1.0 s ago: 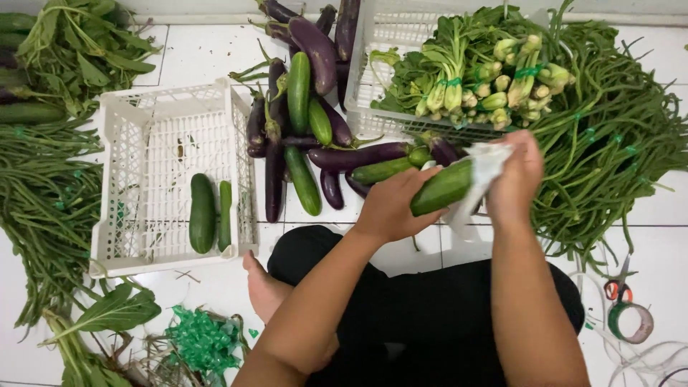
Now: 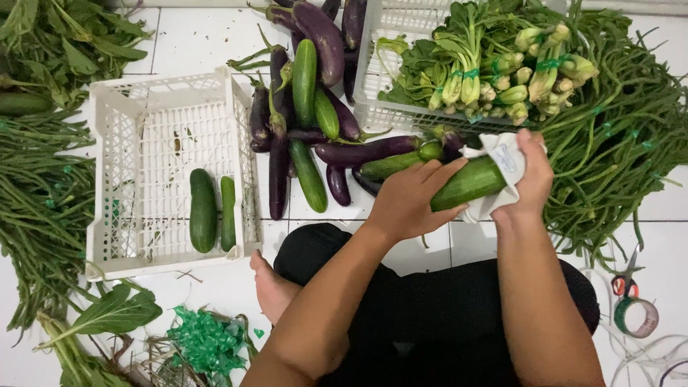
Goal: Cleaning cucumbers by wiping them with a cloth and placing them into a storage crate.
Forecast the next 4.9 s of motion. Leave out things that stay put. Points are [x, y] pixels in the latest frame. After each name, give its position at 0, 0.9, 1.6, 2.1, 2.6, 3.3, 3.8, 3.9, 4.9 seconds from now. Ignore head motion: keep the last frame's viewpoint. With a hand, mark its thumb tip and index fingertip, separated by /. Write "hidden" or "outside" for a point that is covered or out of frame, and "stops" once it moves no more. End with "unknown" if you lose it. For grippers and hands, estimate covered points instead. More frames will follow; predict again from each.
large green cucumber: [471, 182] [439, 148] [461, 167] [421, 132] [438, 142] [461, 177] [437, 130] [448, 150] [393, 122]
white wiping cloth: [503, 170] [524, 137] [534, 139] [424, 171] [471, 153] [484, 152] [420, 140] [441, 144] [411, 140]
left hand: [462, 204]/[466, 155] [443, 177]/[424, 146] [456, 193]/[441, 156] [424, 177]/[411, 146] [427, 191]/[408, 137] [460, 205]/[445, 159] [440, 181]/[422, 169] [453, 196]/[408, 181] [377, 154]/[383, 132]
right hand: [529, 130]/[523, 153] [542, 138]/[556, 117] [553, 127]/[542, 116] [416, 184]/[413, 134] [427, 184]/[402, 157] [496, 147]/[489, 132] [415, 178]/[451, 129] [451, 170]/[497, 119] [402, 191]/[400, 156]

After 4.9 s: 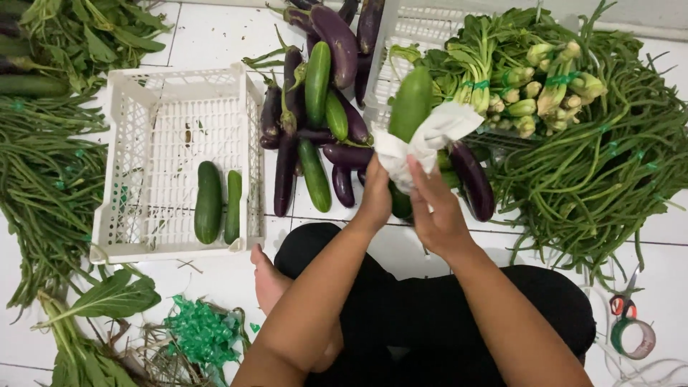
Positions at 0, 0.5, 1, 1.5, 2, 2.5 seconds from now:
large green cucumber: [407, 124] [486, 201] [422, 157] [289, 156] [186, 175] [203, 182]
white wiping cloth: [424, 142] [526, 165] [436, 174] [335, 230] [357, 221] [362, 218]
left hand: [389, 154]/[395, 134] [494, 230]/[473, 173] [439, 205]/[426, 165] [314, 187]/[281, 166] [204, 183]/[175, 176] [227, 187]/[191, 169]
right hand: [412, 191]/[412, 156] [519, 164]/[525, 141] [417, 210]/[447, 162] [363, 270]/[358, 250] [381, 216]/[372, 197] [378, 217]/[370, 196]

